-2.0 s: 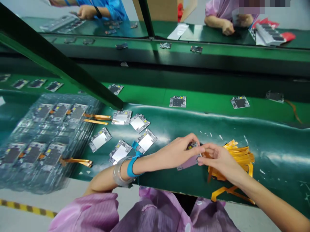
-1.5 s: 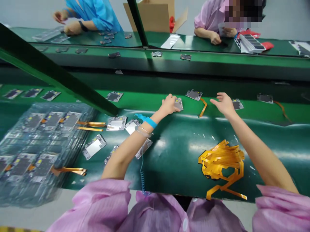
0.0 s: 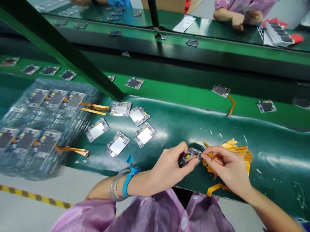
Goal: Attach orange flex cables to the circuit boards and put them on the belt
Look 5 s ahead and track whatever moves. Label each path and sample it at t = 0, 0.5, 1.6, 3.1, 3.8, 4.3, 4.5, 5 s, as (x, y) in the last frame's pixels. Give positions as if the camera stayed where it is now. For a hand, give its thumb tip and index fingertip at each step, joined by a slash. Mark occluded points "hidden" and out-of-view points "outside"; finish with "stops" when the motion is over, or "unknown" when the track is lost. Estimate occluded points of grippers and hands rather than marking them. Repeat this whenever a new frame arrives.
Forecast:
circuit board: (190, 157) (194, 157) (191, 164) (203, 82) (217, 90) stops
circuit board: (111, 79) (111, 79) (111, 79) hidden (163, 86) (200, 162) (207, 169) (202, 165)
orange flex cable: (213, 158) (214, 158) (215, 160) (226, 105) (258, 111) stops
orange flex cable: hidden hidden hidden hidden (210, 147) (235, 141) (226, 140) (222, 143)
left hand: (196, 160)/(183, 161) (199, 157)/(190, 156) (201, 167)/(193, 166) (150, 90)/(150, 77) (165, 93)/(160, 91) (198, 162)/(200, 159) (207, 172)/(206, 168) (202, 170)/(204, 164)
right hand: (204, 156)/(203, 158) (206, 162)/(204, 159) (205, 165)/(205, 171) (210, 92)/(212, 94) (207, 147)/(208, 148) (234, 130)/(234, 130) (225, 129)/(224, 130) (221, 135)/(225, 128)

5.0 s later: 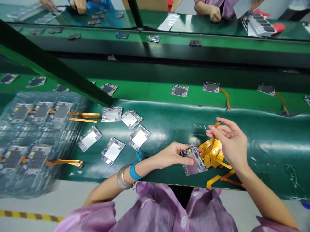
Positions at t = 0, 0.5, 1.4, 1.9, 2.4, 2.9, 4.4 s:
circuit board: (194, 160) (184, 156) (180, 154) (184, 153) (182, 156) (180, 159) (214, 83)
circuit board: hidden (100, 87) (100, 87) (100, 87) (100, 87) (100, 87) (141, 77)
orange flex cable: (214, 137) (204, 153) (201, 156) (205, 159) (197, 157) (194, 158) (230, 94)
left hand: (197, 165)/(199, 159) (188, 157)/(188, 157) (187, 159)/(176, 164) (191, 159)/(181, 160) (198, 158)/(187, 158) (196, 165)/(187, 165) (142, 85)/(134, 84)
right hand: (212, 128)/(216, 121) (202, 161)/(192, 154) (196, 152)/(197, 153) (201, 156)/(199, 155) (200, 155)/(204, 161) (197, 162)/(201, 167) (223, 154)/(223, 156)

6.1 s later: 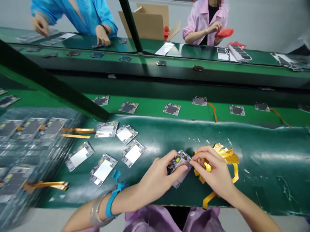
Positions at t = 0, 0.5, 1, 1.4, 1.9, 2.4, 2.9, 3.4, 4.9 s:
circuit board: (180, 167) (167, 163) (164, 169) (165, 168) (157, 166) (164, 94) (188, 95) stops
circuit board: (128, 108) (128, 108) (128, 108) (128, 108) (128, 108) (153, 109) (160, 103) (171, 149) (171, 166)
orange flex cable: (206, 165) (188, 164) (181, 168) (182, 169) (179, 165) (180, 108) (185, 110) stops
orange flex cable: hidden hidden hidden hidden hidden hidden (197, 162) (193, 161) (181, 163)
left hand: (185, 165)/(176, 169) (185, 164)/(183, 159) (186, 178)/(181, 176) (186, 178)/(180, 178) (182, 170)/(168, 169) (153, 111)/(153, 100) (163, 107)/(160, 106) (177, 145)/(174, 147) (190, 169)/(183, 171)
right hand: (194, 161)/(192, 162) (198, 164)/(194, 157) (190, 171)/(191, 174) (188, 175)/(189, 179) (180, 176)/(182, 173) (180, 95)/(180, 96) (204, 171)/(200, 172) (196, 161)/(195, 162) (193, 167)/(194, 172)

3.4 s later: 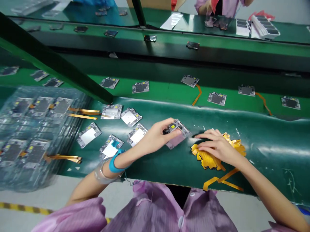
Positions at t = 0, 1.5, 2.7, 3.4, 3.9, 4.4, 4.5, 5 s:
circuit board: (176, 133) (176, 150) (167, 144) (223, 75) (235, 82) stops
circuit board: (109, 82) (109, 82) (109, 82) (148, 86) (163, 91) (177, 149) (179, 152) (183, 152)
orange flex cable: (200, 147) (189, 147) (188, 151) (240, 89) (248, 96) stops
orange flex cable: hidden hidden hidden hidden (197, 150) (210, 134) (203, 143) (203, 154)
left hand: (181, 131)/(179, 133) (194, 155)/(187, 156) (193, 148)/(178, 151) (148, 91)/(152, 81) (166, 97)/(161, 94) (184, 148)/(177, 146) (186, 151)/(175, 151) (189, 156)/(178, 159)
right hand: (200, 148)/(198, 149) (198, 154)/(198, 159) (189, 155)/(188, 156) (214, 79)/(213, 81) (197, 153)/(195, 152) (205, 140)/(207, 139) (200, 146)/(204, 142) (199, 149)/(198, 150)

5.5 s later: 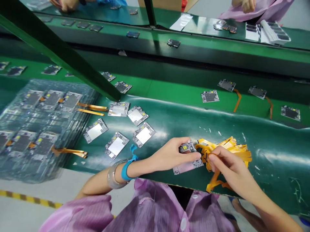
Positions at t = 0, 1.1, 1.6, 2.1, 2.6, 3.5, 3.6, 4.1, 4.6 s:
circuit board: (188, 158) (184, 164) (176, 141) (187, 83) stops
circuit board: (123, 87) (123, 87) (123, 87) (147, 91) (171, 105) (189, 155) (187, 152) (185, 161) (184, 162)
orange flex cable: (213, 169) (211, 174) (197, 139) (202, 94) stops
orange flex cable: hidden hidden hidden hidden (203, 148) (210, 159) (208, 152) (204, 160) (202, 166)
left hand: (201, 155)/(187, 155) (196, 168)/(186, 165) (183, 128)/(178, 131) (142, 94)/(152, 87) (172, 107)/(168, 104) (192, 156)/(186, 153) (194, 153)/(186, 149) (197, 163)/(185, 161) (195, 165)/(183, 161)
right hand: (210, 155)/(212, 166) (198, 169)/(200, 178) (188, 141)/(191, 145) (208, 102)/(207, 102) (197, 146)/(199, 149) (201, 157)/(201, 154) (202, 161)/(202, 152) (199, 158)/(201, 164) (197, 162)/(199, 168)

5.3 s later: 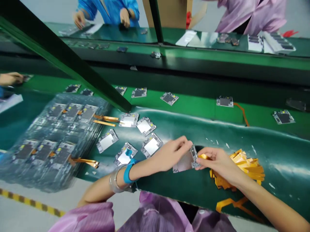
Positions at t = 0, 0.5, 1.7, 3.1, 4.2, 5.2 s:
circuit board: (186, 159) (198, 93) stops
circuit board: (170, 99) (178, 100) (202, 172) (198, 171) (196, 173) (193, 175)
orange flex cable: (205, 157) (207, 106) stops
orange flex cable: hidden hidden (213, 157) (213, 178) (214, 185) (213, 185)
left hand: (189, 139)/(185, 148) (174, 105)/(182, 94) (202, 169)/(194, 167) (203, 179)/(188, 174) (201, 179)/(193, 175) (202, 178)/(185, 172)
right hand: (196, 158)/(197, 158) (216, 98)/(215, 99) (210, 160)/(210, 158) (206, 179)/(212, 182) (204, 181)/(208, 184) (202, 181)/(203, 184)

